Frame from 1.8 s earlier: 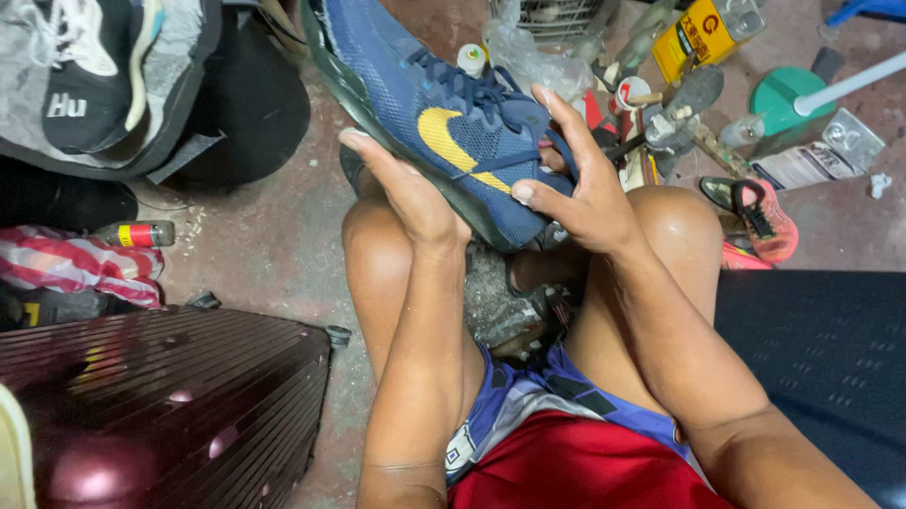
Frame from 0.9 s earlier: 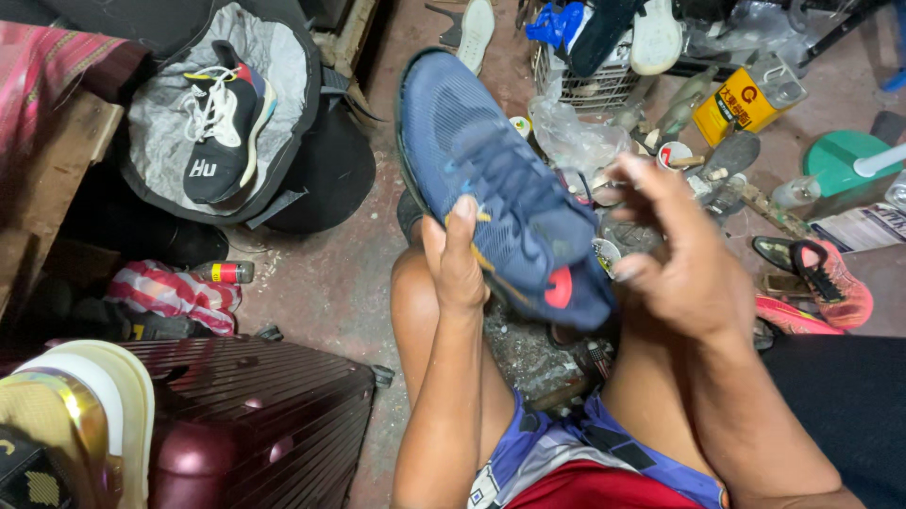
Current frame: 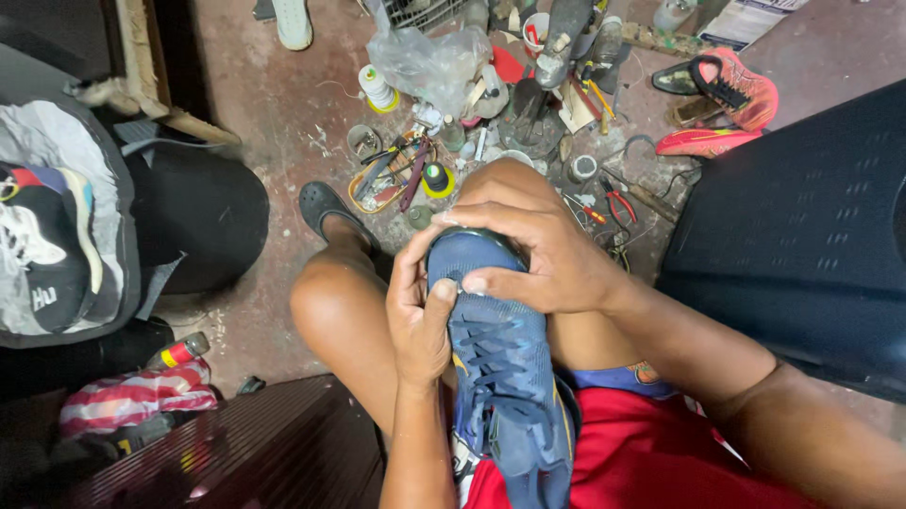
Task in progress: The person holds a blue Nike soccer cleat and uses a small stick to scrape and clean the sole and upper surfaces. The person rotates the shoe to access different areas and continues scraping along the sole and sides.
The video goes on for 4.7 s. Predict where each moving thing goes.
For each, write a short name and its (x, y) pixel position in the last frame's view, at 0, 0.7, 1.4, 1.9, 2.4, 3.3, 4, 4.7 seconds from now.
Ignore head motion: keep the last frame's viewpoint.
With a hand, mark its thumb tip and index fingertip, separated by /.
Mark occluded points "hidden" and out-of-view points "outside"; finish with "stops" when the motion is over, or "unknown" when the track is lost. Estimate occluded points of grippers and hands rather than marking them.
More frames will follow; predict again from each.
blue Nike shoe with yellow swoosh: (507, 365) (480, 382) (448, 382) (382, 371) (389, 297) (418, 270) (424, 284) (424, 442)
left hand: (448, 290)/(434, 233) (388, 300)/(405, 264) (377, 334)/(385, 278) (291, 285)/(297, 262) (287, 245)/(281, 215) (308, 262)/(272, 221) (259, 277)/(289, 232) (319, 470)/(296, 403)
right hand: (473, 279)/(444, 219) (460, 312)/(421, 281) (483, 357)/(452, 302) (488, 374)/(449, 332) (502, 314)/(455, 301) (563, 234)/(490, 270) (584, 283)/(512, 293) (561, 479)/(504, 367)

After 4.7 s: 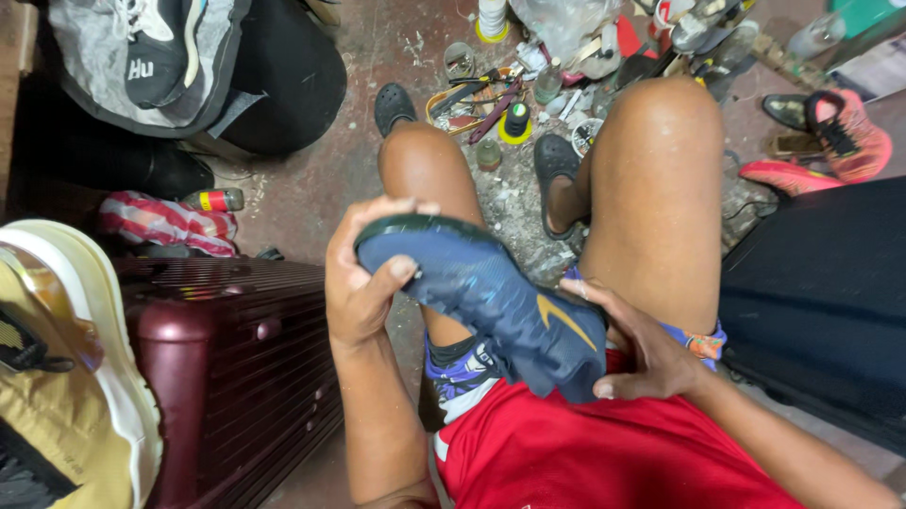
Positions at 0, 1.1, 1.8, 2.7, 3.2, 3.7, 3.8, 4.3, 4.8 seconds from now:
blue Nike shoe with yellow swoosh: (488, 304) (510, 175) (512, 156) (486, 156) (478, 143) (454, 120) (459, 153) (454, 243) (441, 242)
left hand: (409, 265)/(403, 207) (405, 176)/(471, 136) (457, 153)/(500, 128) (440, 156)/(475, 126) (422, 158)/(470, 116) (360, 166)/(400, 107) (338, 174)/(377, 112) (342, 211)/(325, 158) (358, 194)/(321, 158)
right hand: (595, 395)/(567, 288) (584, 226)/(531, 226) (532, 224)/(528, 177) (522, 218)/(524, 185) (536, 220)/(547, 133) (594, 212)/(548, 154) (596, 255)/(561, 166) (595, 318)/(554, 230) (545, 355)/(530, 235)

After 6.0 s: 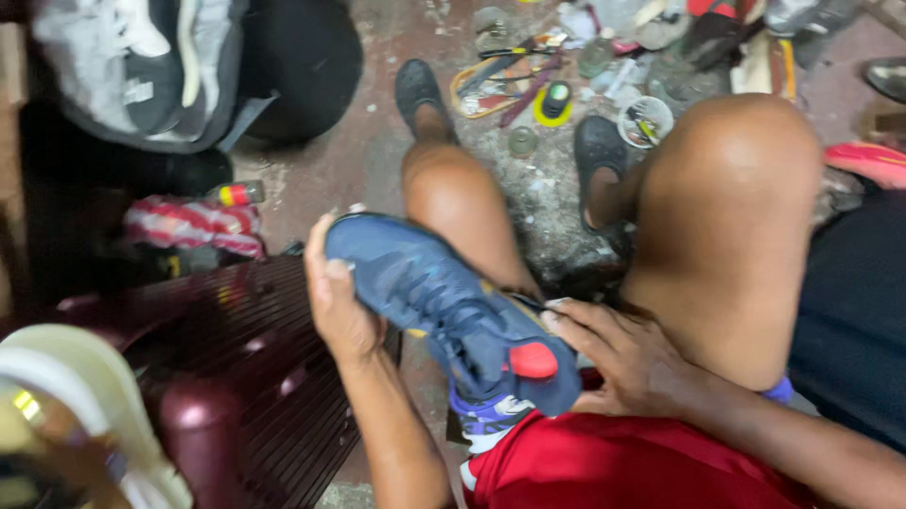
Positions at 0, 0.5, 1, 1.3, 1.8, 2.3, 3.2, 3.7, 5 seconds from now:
blue Nike shoe with yellow swoosh: (446, 308) (446, 318) (472, 327) (467, 321) (459, 320) (453, 329) (437, 333) (470, 346) (550, 342)
left hand: (332, 259)/(329, 215) (398, 205)/(379, 172) (403, 180)/(383, 149) (395, 176)/(377, 146) (384, 183)/(365, 154) (360, 196)/(344, 170) (338, 262)/(327, 228) (354, 283)/(345, 239) (486, 289)/(494, 232)
right hand: (563, 411)/(552, 315) (688, 305)/(736, 238) (697, 248)/(678, 195) (644, 185)/(612, 182) (655, 180)/(650, 181) (675, 150)/(682, 159) (650, 153)/(650, 168) (701, 181)/(702, 176) (799, 261)/(761, 240)

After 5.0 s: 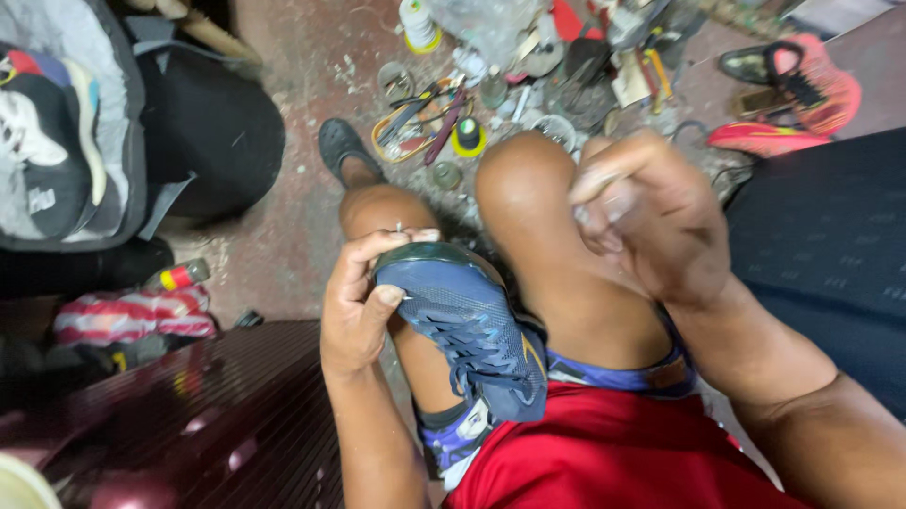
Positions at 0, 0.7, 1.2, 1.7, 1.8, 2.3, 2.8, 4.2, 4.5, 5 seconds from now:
blue Nike shoe with yellow swoosh: (467, 325) (454, 342) (491, 316) (505, 320) (508, 318) (507, 325) (511, 343) (519, 350) (518, 350) (522, 334)
thin wooden stick: hidden (542, 260) (571, 226) (564, 220) (565, 217) (565, 218) (488, 237) (459, 260) (456, 260) (460, 233)
left hand: (398, 289)/(401, 239) (364, 312)/(370, 264) (472, 254)/(446, 209) (510, 302)/(450, 228) (510, 306)/(444, 229) (500, 294)/(458, 242) (511, 293)/(459, 247) (467, 295)/(474, 230) (469, 293)/(476, 230) (475, 289)/(481, 233)
right hand: (609, 209)/(587, 199) (567, 254)/(502, 261) (555, 246)/(550, 230) (551, 237)/(547, 225) (554, 235)/(552, 219) (545, 233)/(546, 217) (480, 245)/(503, 235) (459, 288)/(478, 277) (451, 282)/(472, 268) (452, 256)/(471, 241)

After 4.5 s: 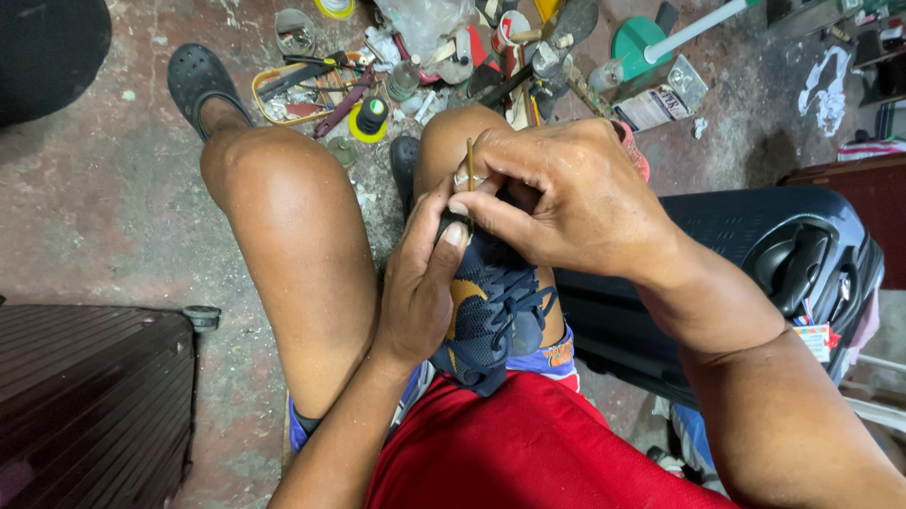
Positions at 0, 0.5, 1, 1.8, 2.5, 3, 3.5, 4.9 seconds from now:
blue Nike shoe with yellow swoosh: (488, 297) (490, 284) (492, 269) (497, 275) (491, 260) (489, 275) (491, 268) (461, 278)
thin wooden stick: (470, 177) (487, 145) (537, 146) (526, 156) (560, 117) (521, 137) (531, 116) (537, 130)
left hand: (456, 227)/(456, 173) (457, 226)/(455, 180) (453, 229)/(458, 177) (461, 231)/(465, 181) (486, 229)/(459, 177) (487, 221)/(463, 174) (483, 220)/(461, 176) (442, 226)/(434, 167)
right hand: (458, 201)/(485, 188) (471, 170)/(496, 157) (507, 163)/(530, 155) (505, 170)/(521, 160) (543, 134)/(545, 129) (496, 155)/(511, 140) (505, 130)/(525, 135) (546, 122)/(524, 139)

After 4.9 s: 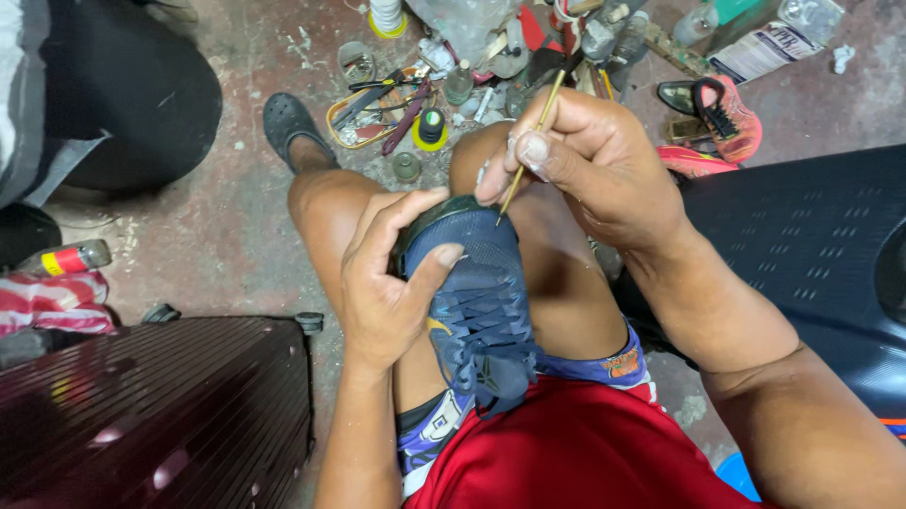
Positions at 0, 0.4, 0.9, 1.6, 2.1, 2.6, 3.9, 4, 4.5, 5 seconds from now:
blue Nike shoe with yellow swoosh: (474, 300) (489, 320) (495, 322) (501, 324) (505, 322) (500, 301) (498, 302) (497, 302) (482, 296) (435, 323)
thin wooden stick: (529, 147) (501, 183) (439, 213) (473, 196) (470, 190) (504, 157) (530, 173) (533, 172) (564, 138) (419, 197)
left hand: (454, 249)/(437, 195) (499, 248)/(468, 201) (512, 238)/(478, 202) (518, 240)/(475, 219) (517, 239)/(476, 215) (513, 232)/(473, 198) (485, 252)/(452, 213) (483, 251)/(449, 212) (451, 245)/(423, 206) (329, 286)/(312, 237)
right hand: (534, 140)/(521, 156) (490, 198)/(493, 193) (432, 236)/(460, 210) (459, 215)/(488, 199) (462, 209)/(491, 193) (488, 174)/(524, 161) (514, 188)/(532, 167) (518, 187)/(534, 166) (543, 150)/(557, 138) (406, 215)/(418, 192)

